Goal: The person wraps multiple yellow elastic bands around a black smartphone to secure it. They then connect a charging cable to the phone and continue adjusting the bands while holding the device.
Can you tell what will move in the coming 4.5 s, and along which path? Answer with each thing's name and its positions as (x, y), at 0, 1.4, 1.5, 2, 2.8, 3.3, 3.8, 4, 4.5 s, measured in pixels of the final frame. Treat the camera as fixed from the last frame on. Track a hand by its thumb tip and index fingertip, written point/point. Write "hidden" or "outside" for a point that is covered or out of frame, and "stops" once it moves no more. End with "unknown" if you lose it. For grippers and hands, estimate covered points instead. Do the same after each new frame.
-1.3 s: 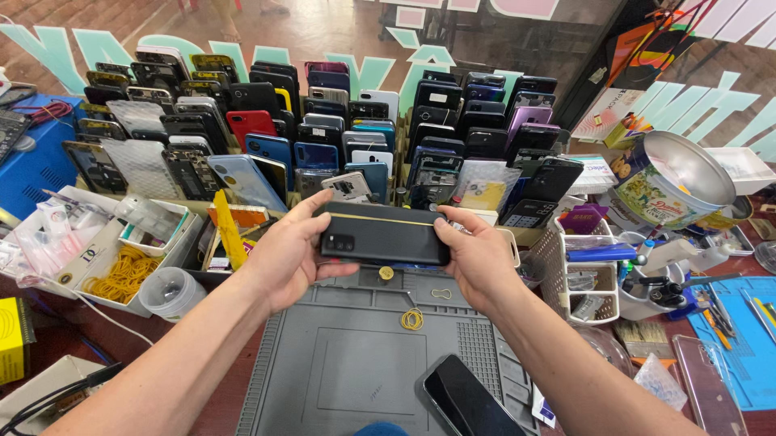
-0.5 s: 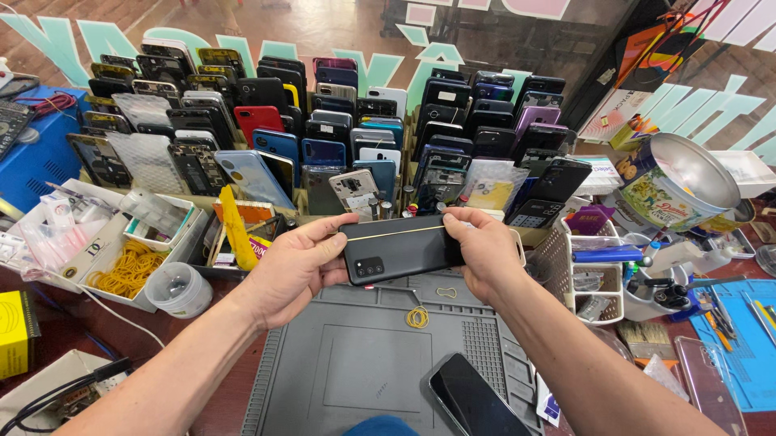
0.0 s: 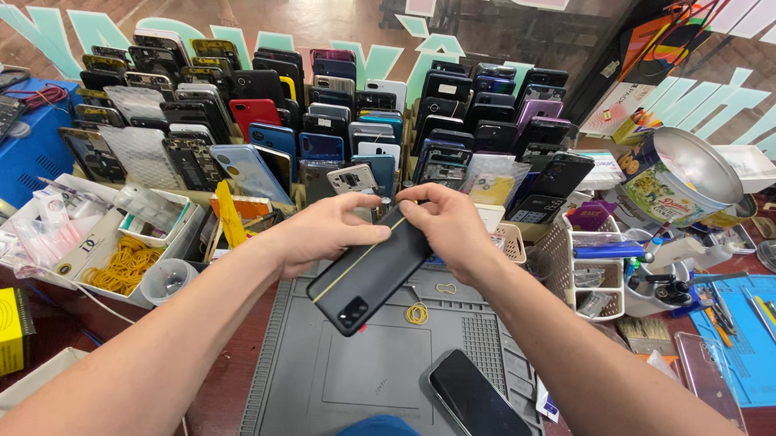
black smartphone: (370, 269) (372, 210) (371, 211) (375, 254) (408, 295) (351, 254) (355, 243) (356, 240) (362, 238)
yellow elastic band: (359, 259) (363, 212) (362, 213) (362, 252) (388, 307) (338, 263) (346, 250) (345, 248) (356, 247)
yellow elastic band: (416, 312) (432, 274) (431, 268) (432, 231) (417, 271) (357, 275) (347, 252) (347, 247) (355, 241)
left hand: (375, 234)/(373, 208) (369, 163)/(372, 165) (369, 165)/(374, 165) (388, 202)/(394, 203) (393, 215)/(407, 226) (312, 203)/(326, 207) (316, 204)/(329, 206) (317, 202)/(333, 203) (311, 199)/(325, 199)
right hand: (405, 208)/(399, 202) (433, 276)/(437, 278) (439, 268)/(440, 271) (449, 228)/(447, 233) (431, 264)/(430, 271) (410, 311)/(418, 319) (400, 276)/(405, 281) (401, 268)/(406, 273) (415, 259)/(415, 262)

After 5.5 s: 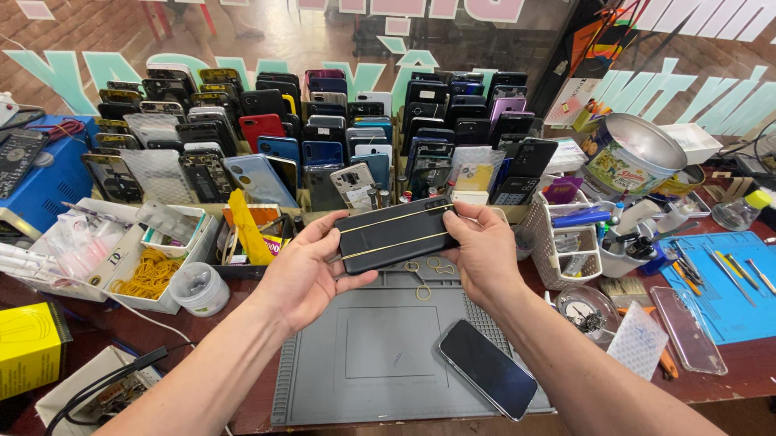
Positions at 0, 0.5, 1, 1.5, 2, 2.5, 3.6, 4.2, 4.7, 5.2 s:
black smartphone: (396, 234) (400, 235) (354, 253) (341, 244) (342, 247) (346, 243) (367, 259) (316, 195) (323, 217) (343, 239)
yellow elastic band: (399, 243) (402, 244) (368, 256) (353, 243) (354, 246) (359, 243) (382, 259) (331, 188) (333, 211) (356, 235)
yellow elastic band: (394, 218) (396, 219) (343, 250) (327, 245) (328, 248) (331, 244) (355, 261) (314, 203) (318, 222) (334, 243)
yellow elastic band: (422, 292) (422, 292) (422, 292) (427, 294) (413, 274) (394, 229) (384, 187) (321, 215) (326, 218) (361, 257)
yellow elastic band: (412, 265) (412, 265) (412, 265) (412, 265) hidden hidden hidden hidden hidden (430, 284)
left hand: (335, 227)/(349, 214) (338, 225)/(351, 216) (354, 246)/(363, 241) (336, 233)/(346, 230) (339, 236)/(347, 232) (351, 223)/(356, 217) (375, 217)/(402, 226) (286, 149)/(322, 163) (287, 181)/(316, 189) (338, 200)/(362, 209)
right hand: (451, 214)/(452, 206) (453, 210)/(453, 201) (427, 246)/(427, 247) (425, 289)/(431, 287) (412, 271)/(413, 267) (401, 226)/(401, 225) (399, 185)/(395, 188) (349, 273)/(356, 273) (364, 292)/(357, 277) (437, 286)/(435, 276)

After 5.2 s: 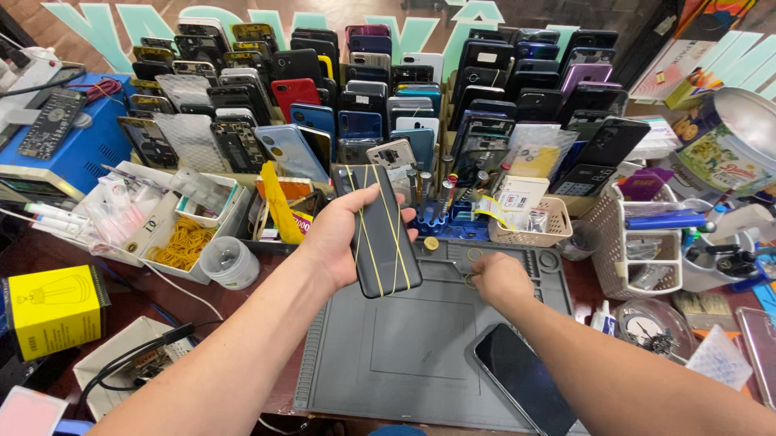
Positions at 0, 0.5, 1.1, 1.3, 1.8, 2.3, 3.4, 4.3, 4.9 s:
black smartphone: (377, 231) (399, 243) (408, 238) (366, 197) (358, 212) (381, 235) (419, 246) (401, 281) (357, 226)
yellow elastic band: (392, 228) (415, 244) (425, 237) (381, 191) (374, 207) (394, 232) (434, 252) (417, 290) (369, 225)
yellow elastic band: (366, 235) (386, 243) (398, 243) (365, 206) (353, 220) (370, 238) (404, 242) (387, 273) (337, 227)
yellow elastic band: (395, 252) (415, 268) (426, 263) (391, 211) (380, 227) (397, 252) (421, 277) (404, 312) (359, 243)
yellow elastic band: (469, 277) (457, 212) (420, 192) (368, 228) (350, 210) (373, 240) (415, 228) (406, 254) (348, 235)
yellow elastic band: hidden hidden hidden hidden hidden (480, 250) (448, 159) (420, 205) (357, 200)
left hand: (373, 186)/(401, 198) (409, 207)/(435, 218) (408, 177)/(433, 199) (350, 150)/(378, 162) (337, 170)/(364, 177) (367, 202)/(386, 204) (424, 197)/(434, 196) (414, 224)/(417, 215) (326, 192)/(349, 186)
right hand: (476, 281)/(476, 269) (461, 208)/(463, 210) (426, 205)/(425, 208) (392, 282)/(394, 279) (441, 277)/(438, 269) (481, 258)/(482, 251) (460, 154)/(457, 159) (439, 201)/(437, 200) (388, 323)/(372, 289)

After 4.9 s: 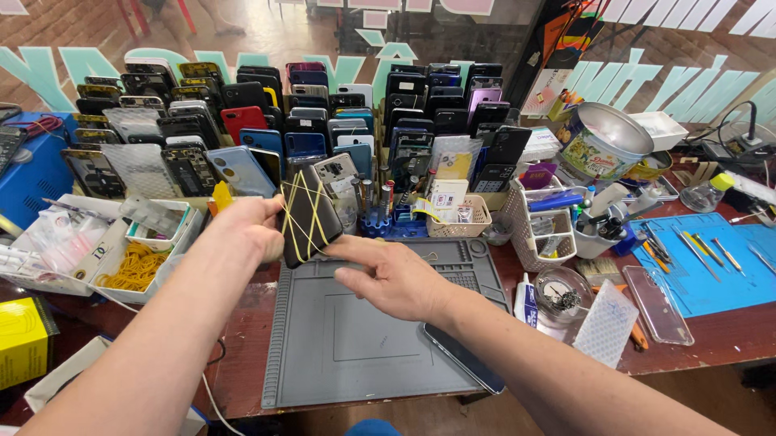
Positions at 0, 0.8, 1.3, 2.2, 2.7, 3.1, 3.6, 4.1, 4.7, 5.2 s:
black smartphone: (309, 216) (349, 259) (354, 274) (334, 257) (312, 249) (302, 243) (164, 251) (61, 276) (61, 272) (218, 222)
yellow elastic band: (320, 214) (362, 259) (368, 279) (346, 257) (323, 245) (314, 238) (178, 242) (75, 265) (78, 264) (232, 222)
yellow elastic band: (292, 218) (334, 258) (341, 269) (319, 257) (297, 253) (289, 249) (149, 262) (49, 288) (46, 279) (200, 222)
yellow elastic band: (313, 230) (357, 281) (360, 297) (343, 275) (325, 263) (320, 257) (191, 260) (91, 279) (88, 285) (225, 251)
yellow elastic band: (302, 224) (340, 276) (336, 290) (324, 279) (308, 270) (303, 268) (174, 276) (79, 294) (65, 300) (200, 250)
yellow elastic band: (308, 194) (360, 223) (378, 239) (345, 225) (313, 221) (298, 212) (151, 221) (41, 254) (62, 242) (238, 192)
yellow elastic band: hidden hidden hidden hidden hidden hidden hidden (152, 248) (124, 232) (198, 152)
left hand: (280, 197)/(300, 190) (344, 216)/(354, 210) (360, 227)/(368, 226) (322, 217)/(337, 213) (295, 220)/(307, 217) (283, 216)/(295, 210) (113, 226)/(140, 216) (10, 261)/(44, 250) (35, 247)/(51, 238) (212, 184)/(209, 152)
right hand: (340, 276)/(326, 254) (377, 194)/(365, 196) (371, 196)/(364, 214) (402, 191)/(389, 203) (463, 259)/(464, 259) (367, 230)/(356, 246) (191, 237)/(187, 249) (156, 255)/(155, 245) (118, 222)/(125, 225) (210, 148)/(215, 155)

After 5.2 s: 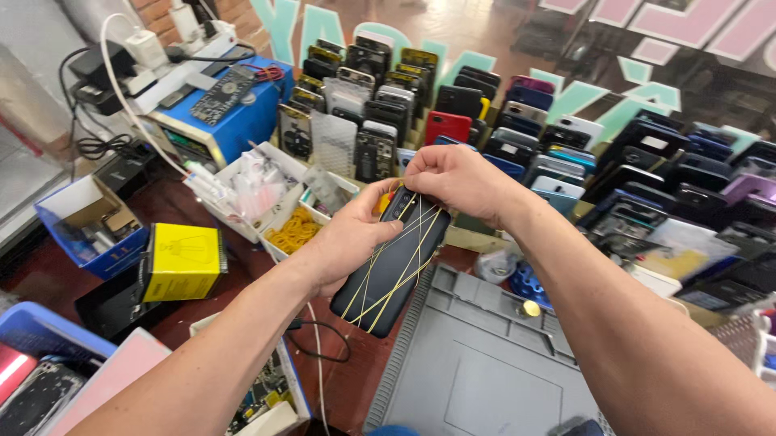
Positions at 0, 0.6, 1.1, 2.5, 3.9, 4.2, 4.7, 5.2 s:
black smartphone: (392, 260) (480, 211) (526, 236) (550, 253) (549, 239) (546, 242) (545, 250) (542, 252)
yellow elastic band: (405, 266) (493, 213) hidden hidden hidden hidden hidden hidden
yellow elastic band: (376, 256) (462, 211) hidden hidden hidden hidden hidden hidden
yellow elastic band: (389, 294) (486, 231) hidden hidden hidden hidden hidden hidden
yellow elastic band: (367, 285) (465, 240) hidden hidden hidden hidden hidden hidden
yellow elastic band: (421, 236) (501, 188) hidden hidden hidden hidden hidden hidden
yellow elastic band: (398, 184) (518, 207) (528, 232) (555, 250) hidden hidden hidden hidden
left hand: (403, 223)/(406, 185) (469, 177)/(487, 182) (503, 217)/(520, 221) (540, 223)/(533, 191) (556, 215)/(556, 202) (558, 220)/(555, 202) (554, 228)/(555, 214) (550, 226)/(551, 213)
right hand: (410, 184)/(412, 190) (552, 288)/(540, 290) (632, 303)/(635, 252) (597, 266)/(578, 249) (586, 266)/(584, 225) (579, 268)/(582, 229) (576, 276)/(579, 237) (574, 277)/(575, 238)

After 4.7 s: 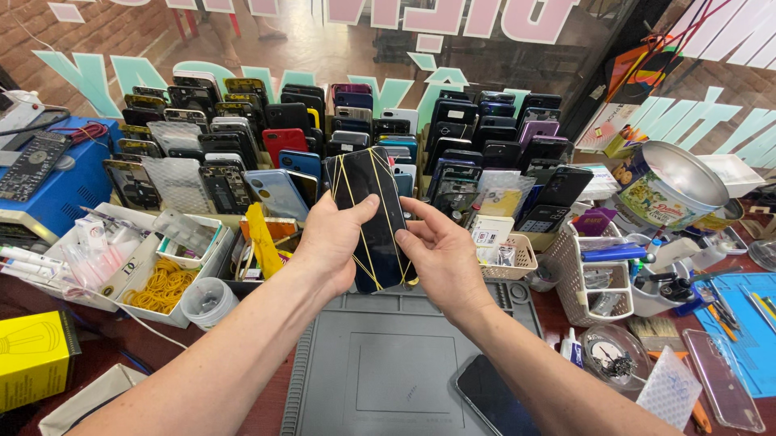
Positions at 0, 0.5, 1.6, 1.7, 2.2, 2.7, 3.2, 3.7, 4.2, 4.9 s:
black smartphone: (372, 219) (369, 222) (365, 220) (365, 219) (366, 220) (373, 214) (347, 220) (317, 259) (222, 267) (101, 312)
black charging cable: (114, 408) (114, 408) (114, 408) (114, 408) (114, 408) (114, 408) (114, 408) (114, 408) (63, 348) (152, 429)
left hand: (374, 197)/(374, 185) (370, 197)/(371, 185) (367, 197)/(369, 187) (368, 195)/(370, 185) (367, 197)/(371, 187) (355, 193)/(360, 190) (345, 179)/(370, 198) (230, 286)/(255, 298) (163, 319)/(176, 335) (97, 256)/(143, 254)
right hand: (397, 234)/(397, 200) (395, 235)/(393, 201) (391, 233)/(387, 201) (391, 232)/(387, 200) (393, 234)/(389, 203) (395, 223)/(399, 197) (362, 220)/(338, 238) (324, 265)/(315, 266) (226, 268)/(218, 272) (114, 319)/(103, 316)

